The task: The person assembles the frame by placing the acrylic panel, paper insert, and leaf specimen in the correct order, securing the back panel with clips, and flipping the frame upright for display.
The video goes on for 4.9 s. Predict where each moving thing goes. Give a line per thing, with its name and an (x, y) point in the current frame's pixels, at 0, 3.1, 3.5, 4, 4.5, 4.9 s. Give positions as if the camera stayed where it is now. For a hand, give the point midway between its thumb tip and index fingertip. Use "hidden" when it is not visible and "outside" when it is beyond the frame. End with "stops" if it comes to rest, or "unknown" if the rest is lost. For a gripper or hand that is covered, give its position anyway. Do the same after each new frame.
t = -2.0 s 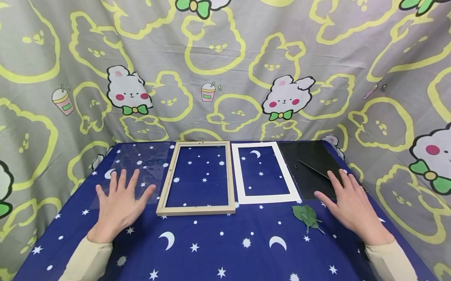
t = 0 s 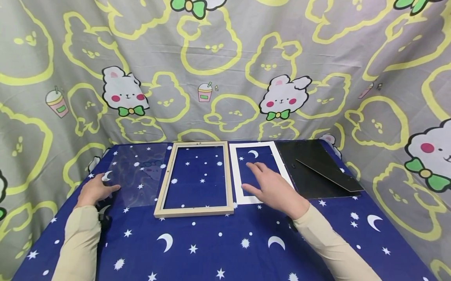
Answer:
right hand: (246, 176) (225, 201) stops

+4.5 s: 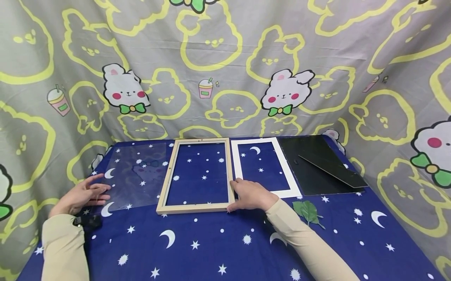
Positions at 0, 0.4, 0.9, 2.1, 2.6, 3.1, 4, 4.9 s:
clear acrylic panel: (136, 172) (134, 172) (134, 171) (130, 169) (143, 168) (161, 168) (178, 164) (193, 167)
left hand: (102, 184) (102, 184) (99, 184) (97, 176) (114, 172) (130, 171) (146, 163) (162, 168)

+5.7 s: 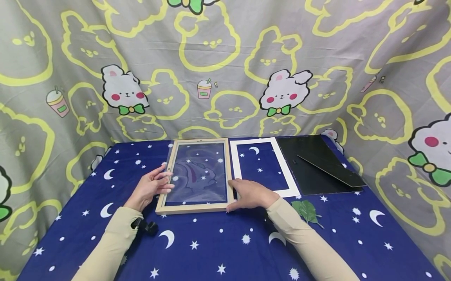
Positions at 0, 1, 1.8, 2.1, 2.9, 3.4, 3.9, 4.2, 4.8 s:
left hand: (165, 172) (168, 173) (170, 175) (170, 176) (168, 180) (170, 182) (171, 190) (172, 185) (166, 179)
right hand: (227, 196) (227, 196) (227, 196) (227, 196) (227, 197) (227, 196) (227, 196) (227, 196) (234, 179)

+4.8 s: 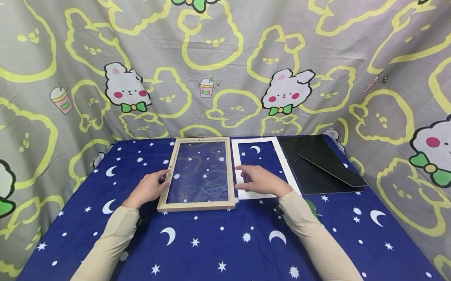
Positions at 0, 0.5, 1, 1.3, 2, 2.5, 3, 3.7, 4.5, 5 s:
clear acrylic panel: (200, 172) (200, 172) (200, 172) (200, 172) (200, 172) (203, 172) (205, 171) (206, 171) (210, 171) (212, 172)
wooden picture frame: (200, 172) (200, 172) (200, 172) (200, 172) (201, 171) (203, 172) (205, 171) (206, 171) (210, 172) (212, 173)
white paper mat insert: (263, 165) (263, 165) (263, 165) (263, 165) (262, 166) (262, 166) (265, 164) (273, 158) (268, 153) (260, 150)
left hand: (168, 177) (169, 180) (168, 179) (167, 182) (168, 183) (170, 181) (173, 182) (175, 183) (180, 185) (182, 186)
right hand: (236, 178) (267, 156) (288, 158) (292, 164) (291, 168) (290, 169) (291, 166) (301, 157) (298, 153) (288, 152)

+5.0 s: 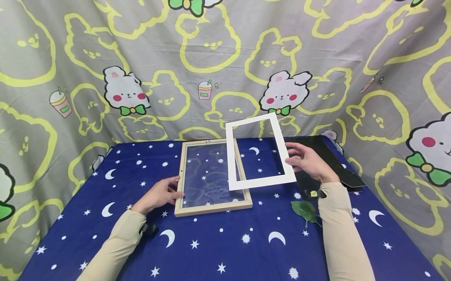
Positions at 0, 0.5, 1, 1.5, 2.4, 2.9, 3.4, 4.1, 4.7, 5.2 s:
clear acrylic panel: (211, 173) (213, 173) (218, 172) (224, 171) (233, 171) stops
wooden picture frame: (211, 174) (213, 173) (218, 172) (224, 172) (233, 172) stops
white paper mat insert: (258, 151) (250, 153) (248, 153) (243, 155) (237, 162) (234, 166) stops
left hand: (181, 187) (184, 186) (188, 184) (195, 183) (203, 182) stops
right hand: (286, 153) (277, 154) (277, 156) (271, 158) (265, 163) (261, 168) (260, 170) (261, 173) stops

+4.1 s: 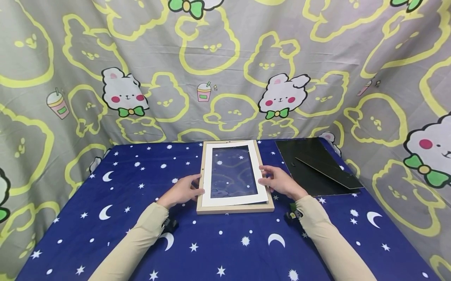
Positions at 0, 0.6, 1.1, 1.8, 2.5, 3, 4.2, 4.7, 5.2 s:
right hand: (260, 175) (260, 177) (259, 177) (260, 177) (260, 179) (260, 180) (277, 175) (301, 186) (312, 201)

